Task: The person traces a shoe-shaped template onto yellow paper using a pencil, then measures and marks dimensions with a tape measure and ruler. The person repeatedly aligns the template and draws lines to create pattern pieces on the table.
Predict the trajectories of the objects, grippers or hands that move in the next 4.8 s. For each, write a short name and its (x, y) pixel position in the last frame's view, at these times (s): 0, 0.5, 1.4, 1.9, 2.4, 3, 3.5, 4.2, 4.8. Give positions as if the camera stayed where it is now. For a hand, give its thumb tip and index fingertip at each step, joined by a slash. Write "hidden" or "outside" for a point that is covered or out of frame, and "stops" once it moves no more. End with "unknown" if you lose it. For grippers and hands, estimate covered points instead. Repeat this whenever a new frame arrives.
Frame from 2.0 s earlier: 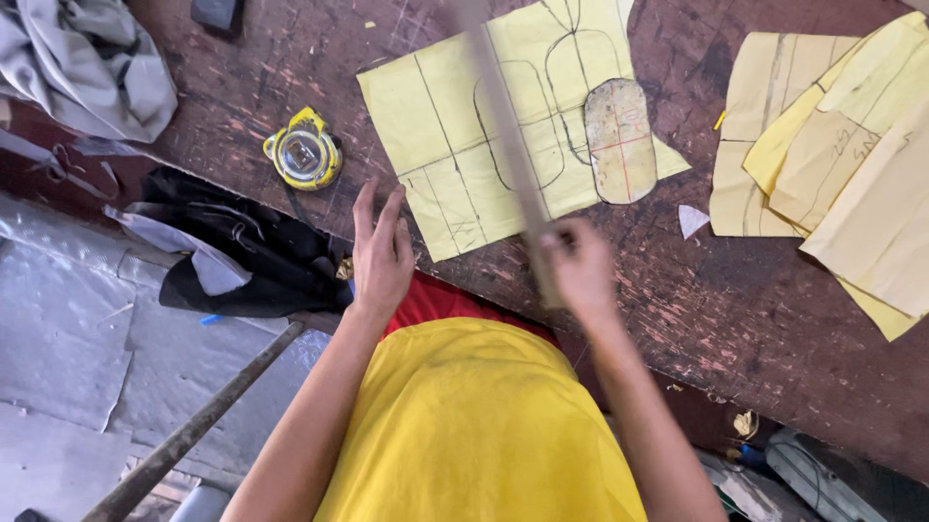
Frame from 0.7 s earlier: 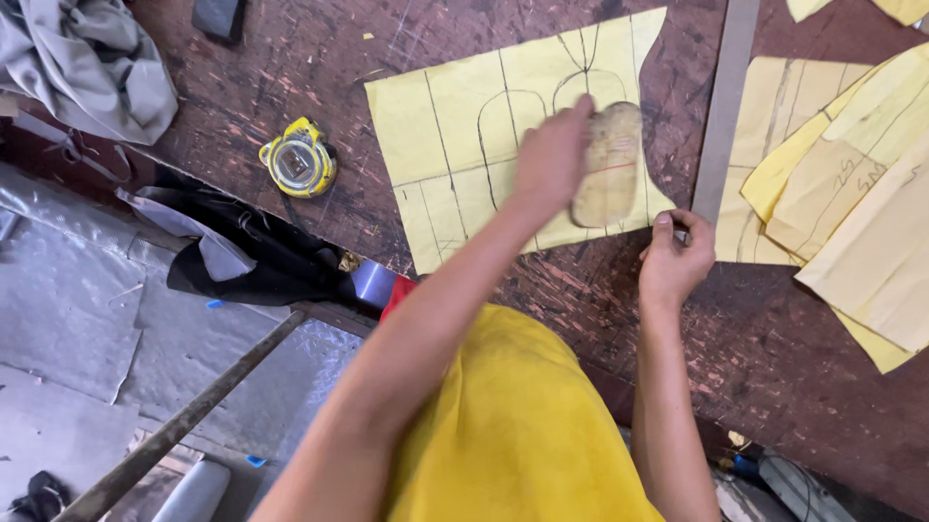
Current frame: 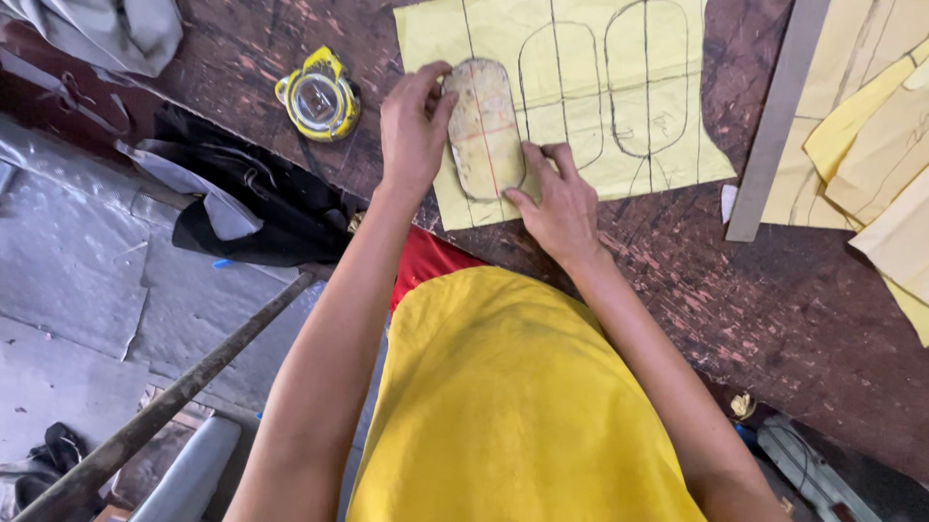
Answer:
left hand: (452, 99)/(446, 71) (477, 165)/(461, 102) (481, 176)/(463, 98) stops
right hand: (506, 195)/(526, 142) (512, 184)/(530, 136) (511, 172)/(529, 122) (518, 160)/(533, 116) (510, 165)/(521, 118) (511, 165)/(521, 118) (510, 166)/(521, 117) (513, 172)/(518, 126) (512, 174)/(518, 127)

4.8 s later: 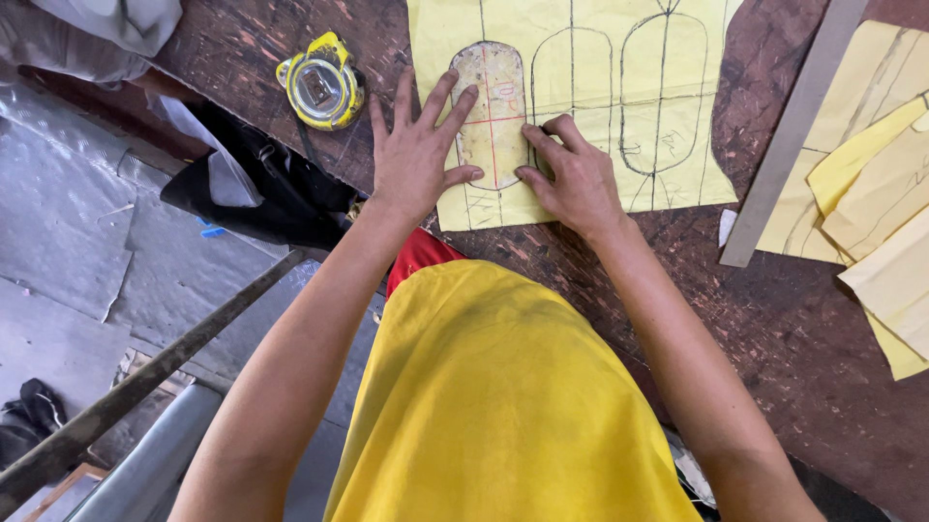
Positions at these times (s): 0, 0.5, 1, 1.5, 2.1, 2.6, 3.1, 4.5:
left hand: (480, 179)/(471, 89) (478, 178)/(470, 86) (470, 175)/(464, 86) (461, 172)/(459, 82) (459, 170)/(473, 87) (480, 180)/(495, 83) stops
right hand: (519, 175)/(527, 127) (518, 174)/(527, 128) (519, 174)/(527, 128) (517, 174)/(527, 127) (516, 173)/(524, 126) (521, 170)/(528, 125) (546, 161)/(563, 117) (606, 128)/(606, 123)

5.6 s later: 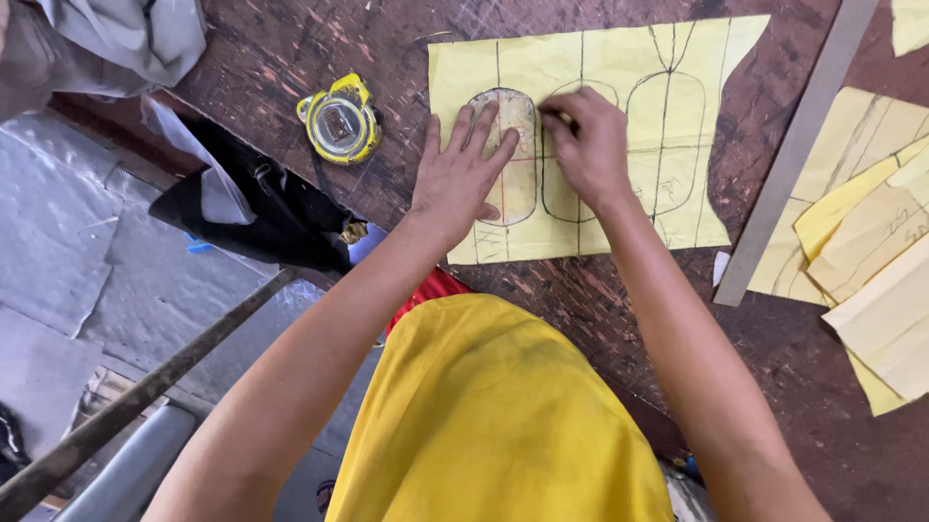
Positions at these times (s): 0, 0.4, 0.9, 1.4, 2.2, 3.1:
small black pencil stub: (565, 120) (508, 88) (517, 90) (539, 110) (535, 96) (709, 153)
right hand: (548, 119)/(544, 109) (509, 86)/(502, 78) (518, 87)/(516, 83) (542, 104)/(540, 101) (544, 97)/(537, 89) (705, 146)/(703, 148)

